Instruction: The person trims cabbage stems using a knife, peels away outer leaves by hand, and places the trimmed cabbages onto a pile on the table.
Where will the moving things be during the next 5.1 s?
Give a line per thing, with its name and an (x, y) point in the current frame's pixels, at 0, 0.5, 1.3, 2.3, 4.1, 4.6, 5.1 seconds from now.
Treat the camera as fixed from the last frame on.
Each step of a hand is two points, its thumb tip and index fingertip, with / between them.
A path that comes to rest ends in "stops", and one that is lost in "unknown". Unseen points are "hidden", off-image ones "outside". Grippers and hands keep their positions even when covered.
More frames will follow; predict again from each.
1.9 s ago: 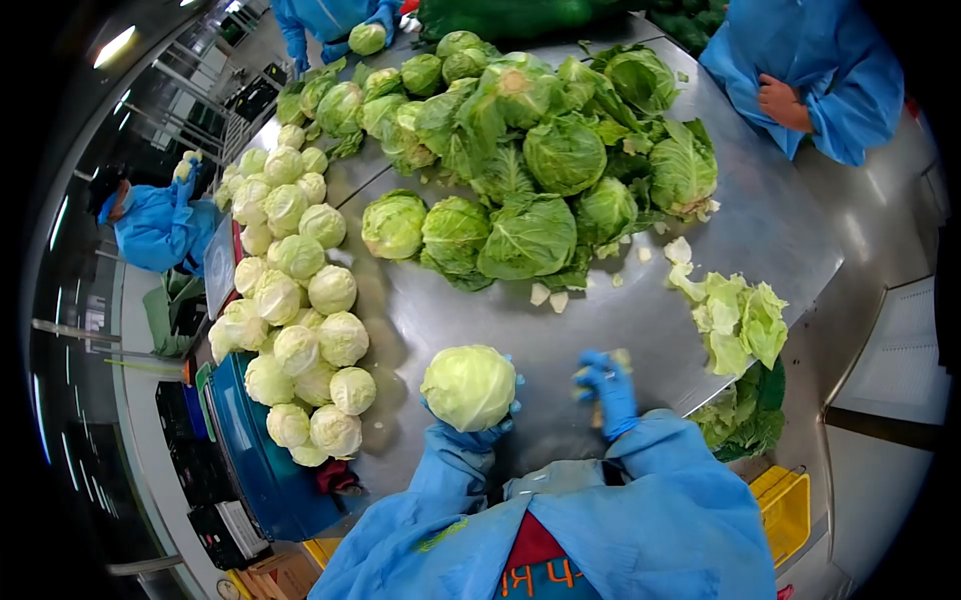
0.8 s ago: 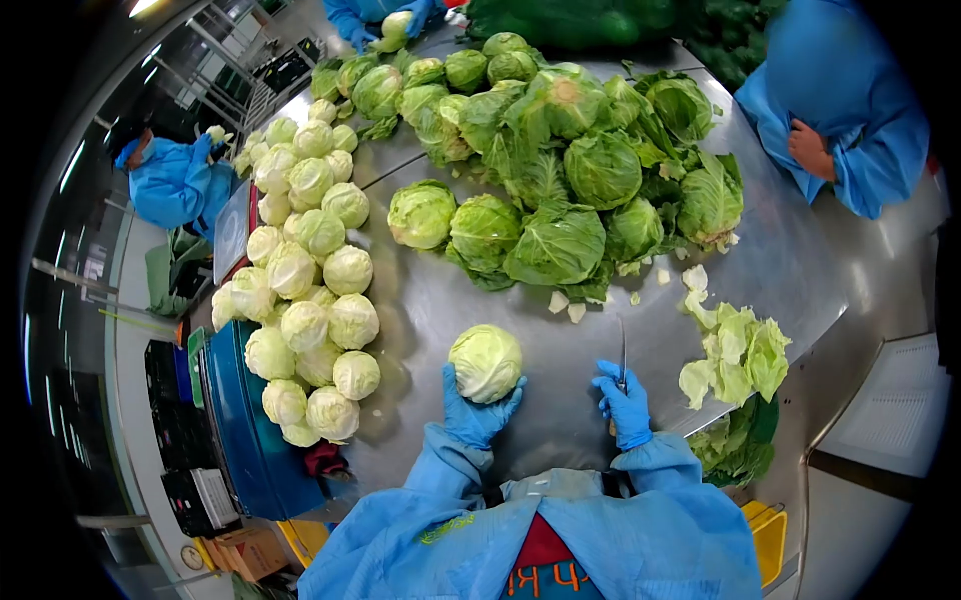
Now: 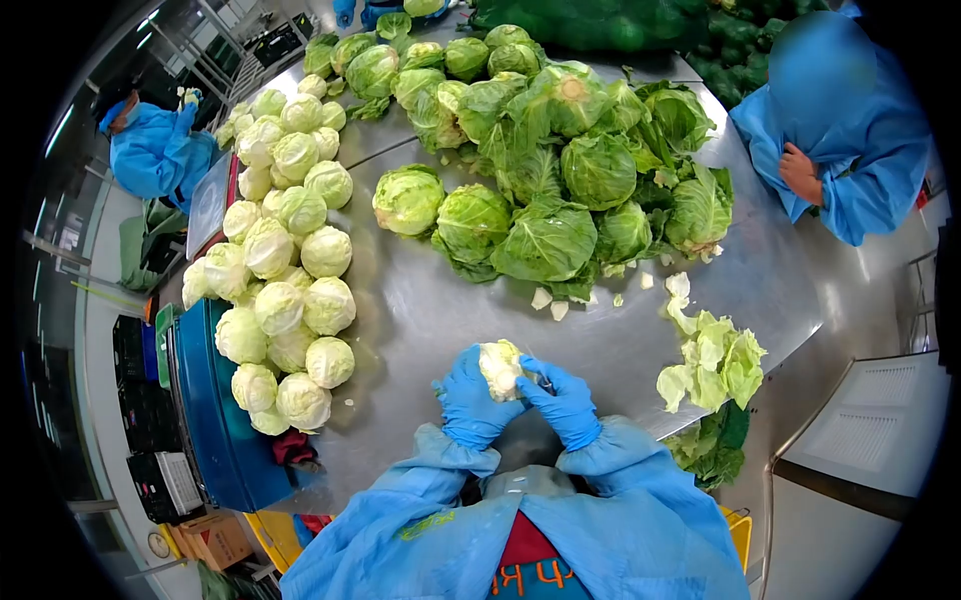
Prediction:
pale peeled cabbage: (497, 372) (508, 363) (372, 358) (341, 167) hidden (369, 150) (376, 153)
small knife: (536, 379) (536, 370) (570, 355) (564, 361) hidden (562, 337) (670, 302)
left hand: (526, 399)/(479, 350) (521, 391)/(477, 339) (380, 378)/(333, 345) (359, 168)/(308, 158) unknown
right hand: (523, 381)/(529, 361) (515, 397)/(515, 403) (556, 370)/(554, 372) (556, 369)/(552, 372) unknown

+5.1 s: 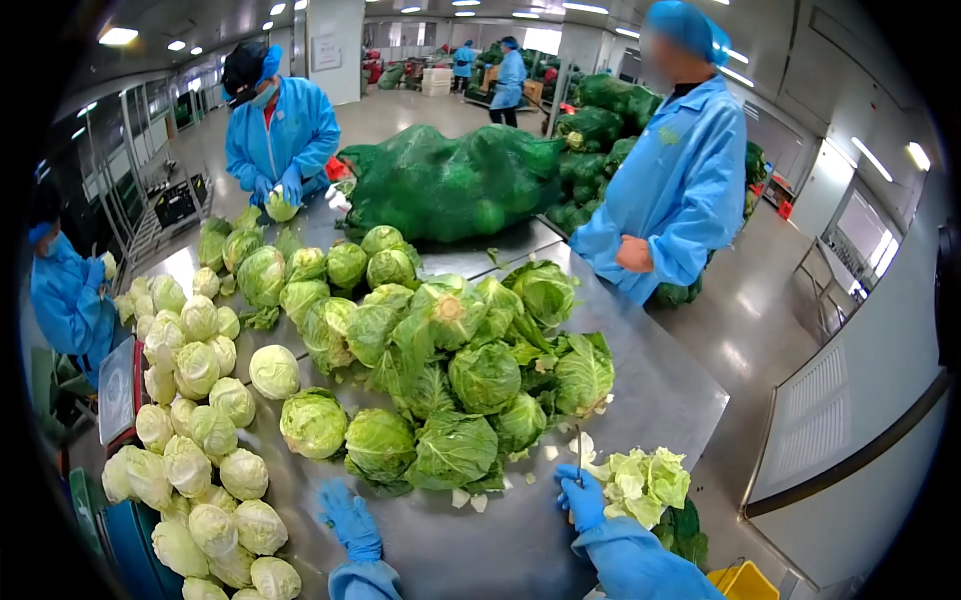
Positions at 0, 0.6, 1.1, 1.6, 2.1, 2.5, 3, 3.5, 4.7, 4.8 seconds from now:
small knife: (578, 462) (621, 477) (519, 490) (515, 499) (528, 490) (526, 483) (609, 482) (584, 489) (526, 506) (538, 501)
light green cabbage: (314, 423) (314, 423) (314, 423) (320, 421) (351, 384) stops
leafy green cabbage: (453, 449) (453, 449) (453, 449) (453, 449) (453, 449) (453, 449) (453, 449) (477, 458) (504, 574) (508, 567)
left hand: (362, 496)/(340, 481) (481, 548)/(472, 523) (309, 447)/(287, 438) (322, 425)/(291, 410) (342, 381)/(317, 365) (326, 428)/(316, 414) outside/(579, 569) (495, 479)/(468, 446) (537, 579)/(520, 538) (526, 578)/(513, 538)
right hand: (561, 480)/(559, 470) (601, 494)/(602, 481) (501, 496)/(498, 484) (511, 507)/(510, 496) (515, 501)/(512, 494) (515, 501)/(510, 495) (590, 499)/(591, 487) (570, 506)/(568, 492) (524, 534)/(521, 524) (538, 525)/(537, 518)

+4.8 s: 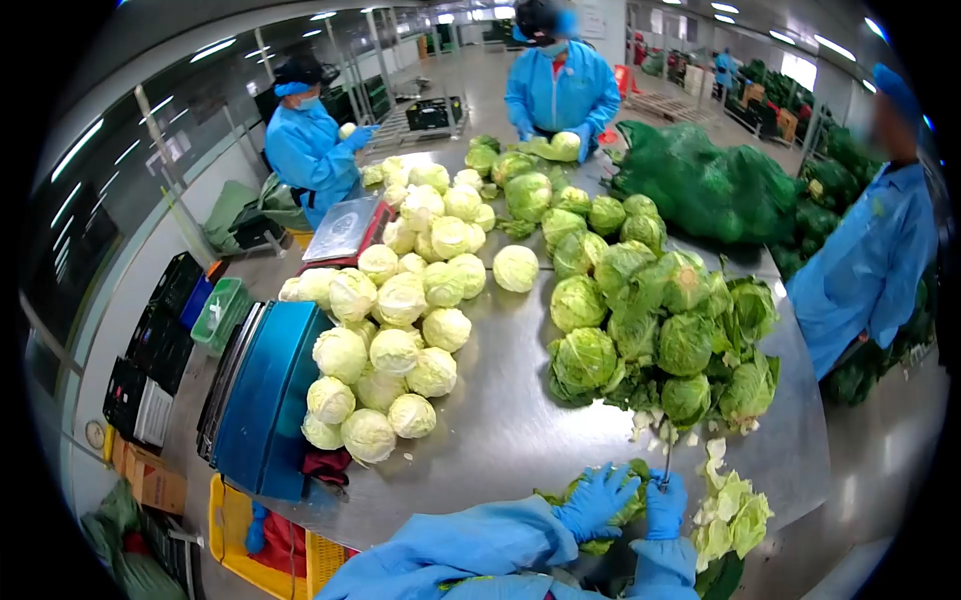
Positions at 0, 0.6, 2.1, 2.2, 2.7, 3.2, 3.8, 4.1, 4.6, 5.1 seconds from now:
small knife: (667, 462) (683, 559) (727, 473) (729, 484) (756, 570) (780, 462) (600, 491) (599, 497) (591, 473) (612, 459)
leafy green cabbage: (604, 505) (588, 502) (579, 495) (579, 495) (579, 495) (579, 495) (575, 491) (583, 489) (573, 490) (537, 485)
heap of pale cabbage leaves: (730, 514) (730, 514) (750, 520) (751, 529) hidden hidden hidden hidden hidden hidden
dark green outer leaves: hidden (679, 520) (684, 503) (688, 515) (697, 584) stops
left hand: (613, 519)/(633, 476) (607, 518)/(604, 468) (670, 546)/(696, 501) (683, 552)/(708, 510) outside outside (583, 519)/(572, 458) (592, 514)/(583, 455) (575, 518)/(575, 456) (550, 499)/(519, 452)
right hand: (652, 482)/(656, 477) (638, 519)/(664, 503) (729, 493)/(736, 478) (725, 505)/(731, 490) (749, 571)/(761, 562) (767, 459)/(762, 451) (610, 510)/(606, 522) (604, 514)/(601, 527) (595, 483)/(588, 497) (602, 462)/(606, 453)

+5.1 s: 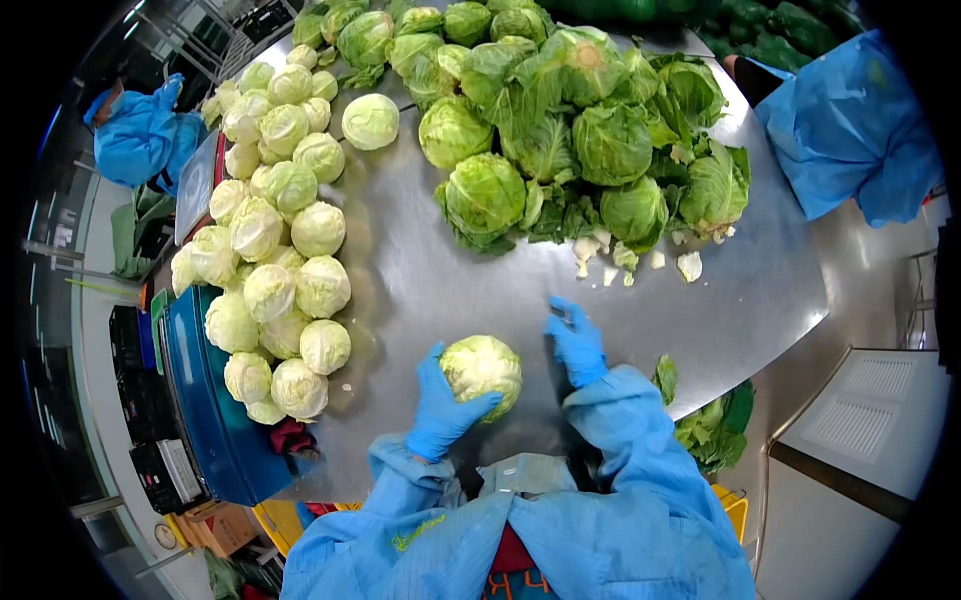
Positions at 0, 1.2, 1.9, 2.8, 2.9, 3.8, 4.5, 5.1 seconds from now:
small knife: (563, 312) (562, 332) hidden (588, 291) (584, 295) (549, 332) (541, 333) (519, 330)
leafy green cabbage: (480, 378) (504, 375) (535, 319) (544, 326) (533, 335) (492, 347) (495, 371) (492, 354)
broad green cabbage leaf: hidden (535, 327) (725, 325) stops
curled pale cabbage leaf: hidden hidden hidden (628, 287) (620, 287) (711, 302) stops
left hand: (498, 398)/(443, 347) (515, 408)/(476, 337) (558, 349)/(517, 288) (557, 364)/(532, 286) (541, 374)/(515, 293) (501, 377)/(459, 317) (496, 408)/(470, 340) (500, 389)/(479, 322)
right hand: (552, 319)/(555, 305) (550, 328)/(554, 326) (576, 332)/(578, 312) (583, 293)/(586, 287) (594, 292)/(600, 288) (540, 337)/(542, 316) (525, 349)/(520, 337) (572, 354)/(573, 349)

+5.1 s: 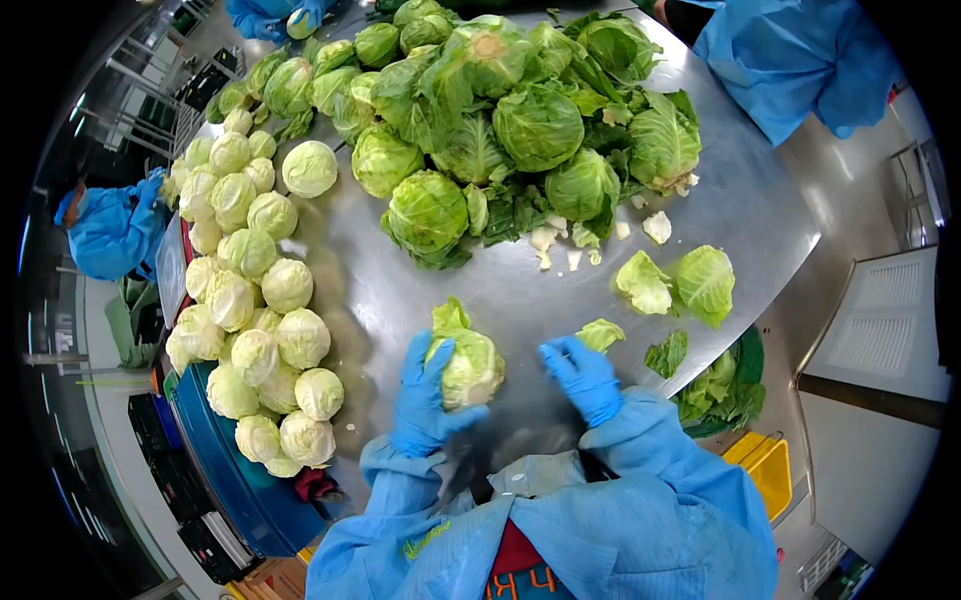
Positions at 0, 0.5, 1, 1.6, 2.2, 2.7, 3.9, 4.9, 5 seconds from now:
small knife: (488, 339) (467, 341) (466, 323) (464, 302) (578, 328) (471, 359) hidden (512, 318) (521, 321)
leafy green cabbage: (466, 369) (463, 347) (473, 346) (454, 374) (450, 367) (461, 359) (426, 380) (491, 350) (490, 349)
light green cabbage leaf: hidden hidden (483, 300) (449, 323) (616, 309) (701, 273) stops
torn pale cabbage leaf: hidden hidden hidden hidden hidden hidden (514, 345) (659, 334) (659, 334)
left hand: (480, 402)/(442, 342) (490, 379)/(431, 320) (499, 372)/(442, 320) (478, 410)/(425, 347) (476, 405)/(418, 344) (482, 390)/(433, 329) (441, 416)/(394, 355) (507, 384)/(463, 321) (505, 388)/(467, 322)
right hand: (546, 351)/(549, 345) (484, 359)/(500, 367) (502, 287)/(515, 302) (466, 332)/(474, 318) (559, 326)/(572, 309) (489, 381)/(501, 389) (547, 308)/(553, 299) (525, 355)/(520, 325) (531, 352)/(525, 328)

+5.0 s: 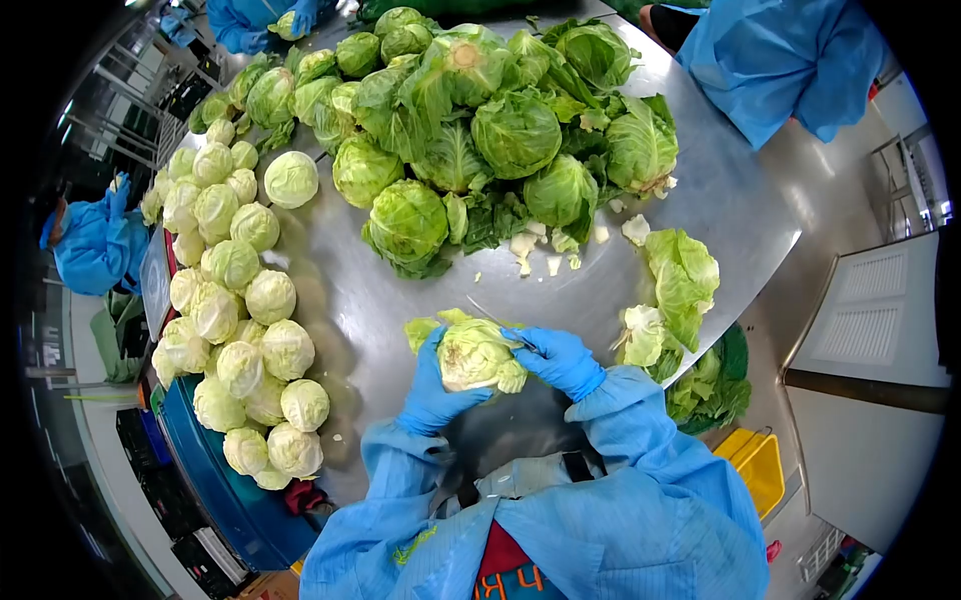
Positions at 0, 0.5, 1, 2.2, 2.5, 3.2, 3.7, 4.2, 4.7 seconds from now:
small knife: (503, 327) hidden hidden (494, 292) (504, 278) (645, 281) (436, 315) (571, 294) (474, 332)
leafy green cabbage: (473, 355) (468, 368) (481, 342) (483, 315) (483, 313) (446, 359) (460, 378) (448, 379) (451, 381)
large pale green cabbage leaf: (510, 371) (574, 333) (716, 305) stops
left hand: (489, 393)/(449, 329) (476, 410)/(447, 335) (482, 390)/(475, 311) (504, 342)/(459, 276) (505, 342)/(461, 276) (458, 406)/(415, 327) (466, 406)/(428, 340) (456, 412)/(414, 333) (461, 417)/(428, 346)
right hand: (513, 357)/(507, 334) (609, 325)/(612, 310) (598, 344)/(592, 348) (505, 313)/(518, 322) (504, 301)/(512, 286) (644, 306)/(650, 285) (447, 353)/(450, 326) (557, 315)/(566, 294) (470, 367)/(478, 343)

